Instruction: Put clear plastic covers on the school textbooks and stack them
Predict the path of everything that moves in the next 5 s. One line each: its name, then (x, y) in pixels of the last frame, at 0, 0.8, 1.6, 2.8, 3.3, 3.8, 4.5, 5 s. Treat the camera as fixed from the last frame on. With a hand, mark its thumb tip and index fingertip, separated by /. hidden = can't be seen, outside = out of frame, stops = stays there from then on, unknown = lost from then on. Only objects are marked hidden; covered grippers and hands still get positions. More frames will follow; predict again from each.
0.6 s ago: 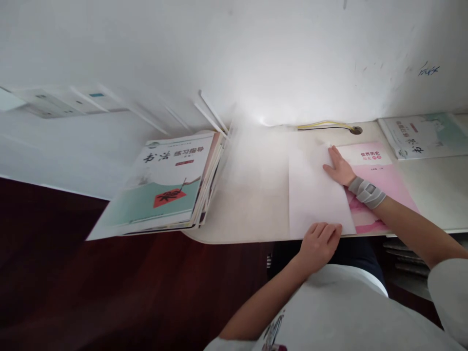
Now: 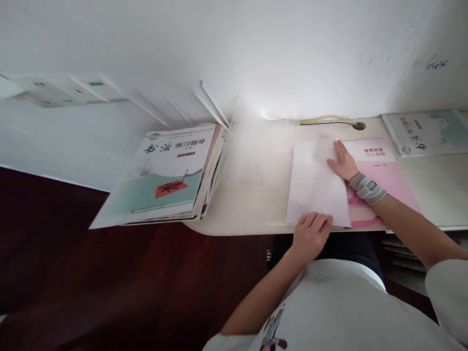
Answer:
pink history textbook in clear cover: (347, 185) (346, 186) (345, 185) (345, 187) (349, 187) (373, 185) (374, 192) (369, 191)
left hand: (329, 224)/(333, 221) (330, 228)/(333, 226) (330, 228)/(334, 224) (330, 231)/(327, 225) (254, 168)/(278, 166) (389, 171)/(380, 141) (357, 156)/(345, 140) (344, 159)/(338, 146)
right hand: (325, 160)/(330, 142) (317, 171)/(318, 150) (317, 171)/(320, 149) (313, 174)/(317, 155) (333, 158)/(331, 148) (401, 169)/(380, 148) (395, 225)/(386, 210) (414, 222)/(434, 202)

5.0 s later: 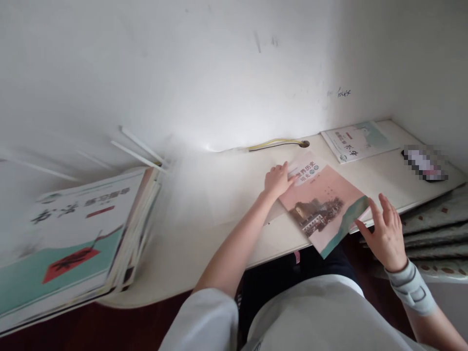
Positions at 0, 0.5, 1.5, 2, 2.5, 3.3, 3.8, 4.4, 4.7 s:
pink history textbook in clear cover: (320, 203) (324, 215) (322, 208) (324, 209) (327, 209) (320, 210) (324, 203) (317, 209) (315, 208)
right hand: (359, 221)/(367, 200) (366, 206)/(365, 199) (366, 210)/(366, 200) (377, 218)/(372, 221) (376, 218)/(374, 227) (345, 220)/(342, 201) (351, 168)/(355, 173) (341, 167)/(341, 166) (333, 167)/(334, 165)

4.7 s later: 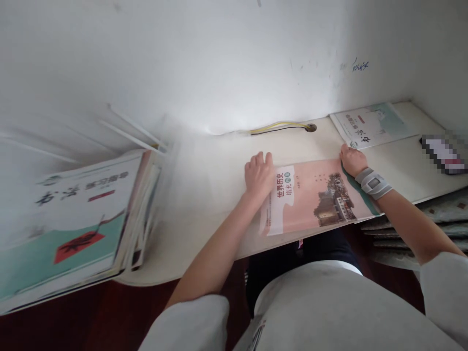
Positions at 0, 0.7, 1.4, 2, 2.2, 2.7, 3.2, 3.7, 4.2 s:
pink history textbook in clear cover: (320, 197) (318, 197) (312, 198) (313, 198) (310, 198) (313, 198) (315, 193) (311, 194) (315, 197)
left hand: (274, 168)/(272, 157) (326, 210)/(312, 187) (299, 182)/(293, 169) (265, 175)/(262, 169) (264, 170)/(254, 162) (263, 171)/(262, 166) (258, 172)/(258, 174) (256, 171)/(255, 175) (265, 171)/(261, 167)
right hand: (342, 153)/(342, 152) (337, 150)/(336, 144) (312, 178)/(314, 163) (324, 167)/(320, 157) (311, 170)/(307, 160) (314, 159)/(309, 162) (339, 140)/(338, 138) (347, 147)/(347, 150) (340, 155)/(342, 154)

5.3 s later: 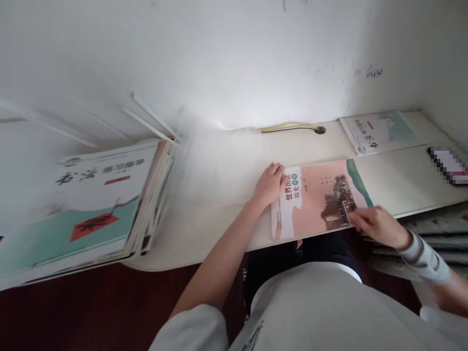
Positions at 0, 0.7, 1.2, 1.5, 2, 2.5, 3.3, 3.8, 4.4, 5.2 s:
pink history textbook in clear cover: (319, 199) (352, 195) (398, 127) (392, 124) (389, 125) (376, 134) stops
green and white calligraphy textbook: (84, 207) (84, 207) (84, 207) (84, 207) (84, 207) (84, 207) (84, 207) (84, 207) (84, 207) (64, 219)
clear plastic book cover: hidden hidden (251, 184) (251, 184) (251, 184) (251, 184) (264, 183) (270, 183) (281, 195) (312, 185)
left hand: (287, 177)/(284, 168) (288, 185)/(291, 177) (285, 183)/(286, 170) (285, 183)/(286, 172) (290, 185)/(289, 175) (280, 210)/(274, 194) (290, 213)/(284, 195) (277, 203)/(281, 202) (225, 235)/(223, 240) (137, 199)/(117, 191)
right hand: (347, 215)/(352, 224) (366, 201)/(363, 200) (410, 142)/(408, 139) (406, 126)/(404, 129) (350, 154)/(357, 143) (354, 154)/(361, 144) (292, 220)/(294, 197) (291, 221)/(291, 197) (347, 225)/(347, 206) (309, 218)/(308, 199)

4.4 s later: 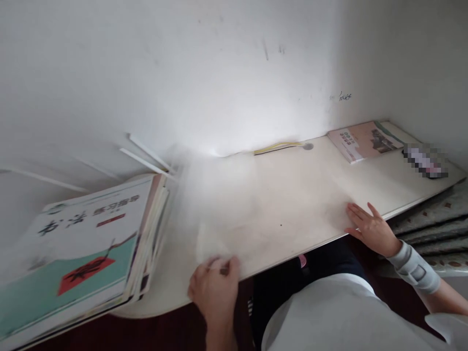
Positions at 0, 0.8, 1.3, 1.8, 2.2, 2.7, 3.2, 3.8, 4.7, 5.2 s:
green and white calligraphy textbook: (80, 252) (59, 268) (56, 282) (188, 183) (256, 213) (264, 217) (268, 215) (268, 215) (268, 212) (277, 210)
clear plastic book cover: (282, 210) (310, 195) (310, 195) (310, 195) (310, 195) (310, 195) (310, 195) (310, 195) (310, 195) (320, 184)
left hand: (230, 259)/(229, 266) (140, 234)/(119, 228) (71, 283)/(83, 283) (131, 233)/(140, 218) (228, 225)/(230, 218) (228, 230)/(226, 219) (235, 237)/(228, 230) (234, 242)/(228, 236) (267, 246)/(238, 226) (320, 223)/(328, 211)
right hand: (348, 228)/(345, 211) (312, 227)/(308, 209) (307, 236)/(302, 221) (307, 234)/(300, 222) (307, 232)/(300, 218) (303, 242)/(301, 218) (304, 243)/(302, 219) (305, 241)/(302, 218) (304, 242)/(301, 218) (342, 212)/(340, 195)

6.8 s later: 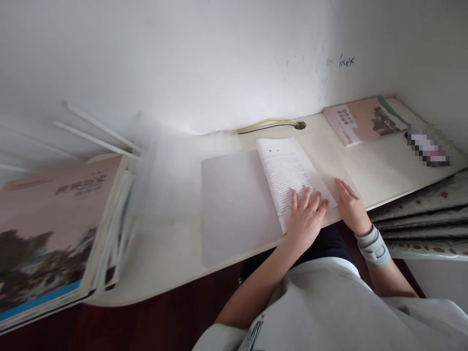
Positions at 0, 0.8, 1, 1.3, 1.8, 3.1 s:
clear plastic book cover: (316, 172) (318, 172) (318, 173) (319, 174) (317, 176) (307, 180)
left hand: (320, 212)/(325, 203) (324, 213)/(330, 204) (322, 216)/(330, 208) (325, 215)/(331, 206) (325, 217)/(329, 209) (336, 215)/(341, 208)
right hand: (342, 197)/(334, 179) (341, 195)/(333, 184) (338, 195)/(334, 183) (332, 198)/(333, 182) (333, 197)/(329, 184) (315, 161)/(314, 158)

